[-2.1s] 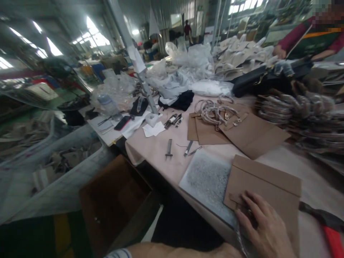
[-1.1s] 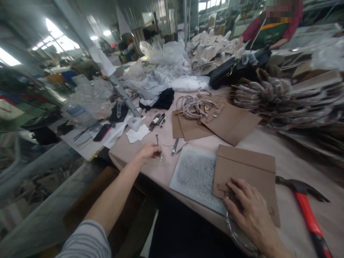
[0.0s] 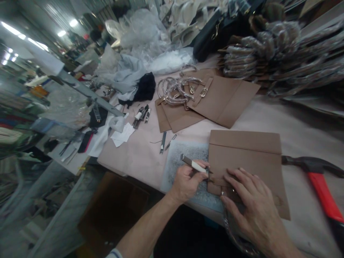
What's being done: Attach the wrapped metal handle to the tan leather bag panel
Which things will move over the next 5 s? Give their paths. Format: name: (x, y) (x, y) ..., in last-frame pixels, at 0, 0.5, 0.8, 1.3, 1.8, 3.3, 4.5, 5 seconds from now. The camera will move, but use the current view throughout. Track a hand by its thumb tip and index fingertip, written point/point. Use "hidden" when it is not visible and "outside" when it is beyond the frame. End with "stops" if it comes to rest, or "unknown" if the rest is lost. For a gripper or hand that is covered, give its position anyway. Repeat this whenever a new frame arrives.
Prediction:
tan leather bag panel with wrapped handle: (246, 166) (246, 166) (247, 167) (247, 166) (248, 166) (257, 175) (258, 166) (259, 174)
silver pronged metal punch: (195, 166) (193, 166) (200, 169) (205, 179) (206, 178) (203, 183) (214, 158) (205, 191)
left hand: (207, 173)/(207, 168) (205, 174)/(204, 170) (211, 176)/(212, 174) (216, 184)/(216, 179) (216, 185)/(217, 181) (220, 186)/(215, 182) (234, 161)/(227, 157) (229, 199)/(225, 187)
right hand: (225, 193)/(224, 178) (226, 194)/(225, 179) (226, 194)/(225, 179) (226, 194)/(225, 179) (225, 194)/(225, 179) (248, 242)/(236, 214) (244, 199)/(240, 184) unknown

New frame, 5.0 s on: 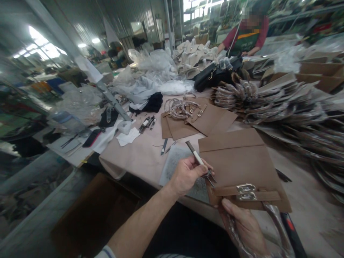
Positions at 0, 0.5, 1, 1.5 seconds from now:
tan leather bag panel with wrapped handle: (231, 165) (231, 170) (231, 174) (226, 175)
left hand: (211, 166)/(210, 167) (206, 171)/(206, 171) (208, 173)/(205, 172) (205, 175)/(204, 175)

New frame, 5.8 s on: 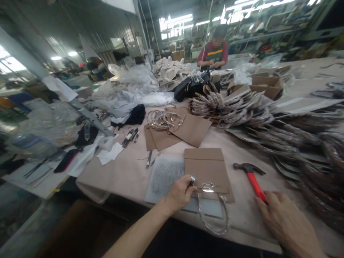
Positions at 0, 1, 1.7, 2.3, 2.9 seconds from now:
tan leather bag panel with wrapped handle: (207, 173) (201, 171) (190, 175) (185, 173) (187, 172)
silver pronged metal punch: (192, 181) (194, 173) (188, 171) stops
left hand: (193, 187)/(197, 183) (204, 179)/(203, 176) (196, 176)/(198, 177) stops
right hand: (248, 193)/(254, 196) (211, 193)/(211, 193) (204, 198)/(201, 198) (201, 194)/(198, 191) (202, 191)/(200, 192)

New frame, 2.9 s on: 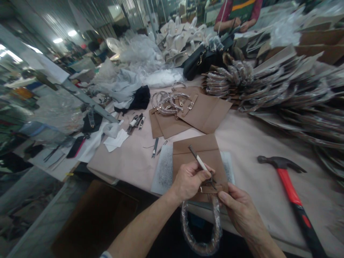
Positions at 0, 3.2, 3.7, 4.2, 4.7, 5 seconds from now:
silver pronged metal punch: (202, 164) (220, 198) (224, 192) (222, 193) (192, 159) (155, 151)
red-handled claw hammer: (289, 188) hidden hidden (277, 183) (275, 186) (275, 186)
left hand: (213, 171)/(213, 171) (223, 193)/(222, 193) (223, 193)/(222, 194) (228, 194)/(225, 188) (199, 159)/(205, 164) (162, 157)/(162, 164)

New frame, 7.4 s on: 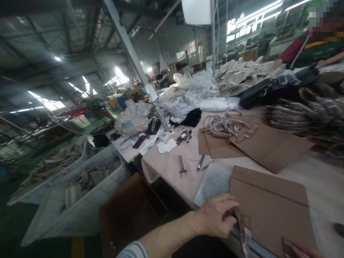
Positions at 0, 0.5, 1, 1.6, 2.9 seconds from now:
dark flat metal chisel: (200, 163) (200, 163) (198, 158) (242, 202) (255, 219)
left hand: (235, 220)/(240, 205) (204, 164)/(199, 163) (203, 165)/(198, 165) (253, 215)/(247, 205) (260, 227)/(267, 226)

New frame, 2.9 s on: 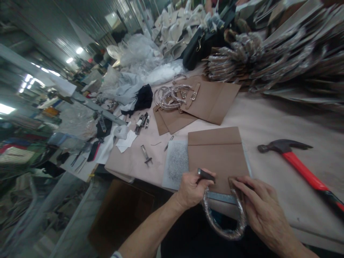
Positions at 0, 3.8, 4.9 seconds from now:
red-handled claw hammer: (304, 171) (286, 168) (248, 161)
dark flat metal chisel: (206, 176) (206, 185) (207, 188)
left hand: (211, 179)/(215, 176) (215, 185)/(218, 178) (214, 187)/(216, 182)
right hand: (245, 196)/(232, 182) (290, 193)/(300, 203) (235, 173)/(249, 176)

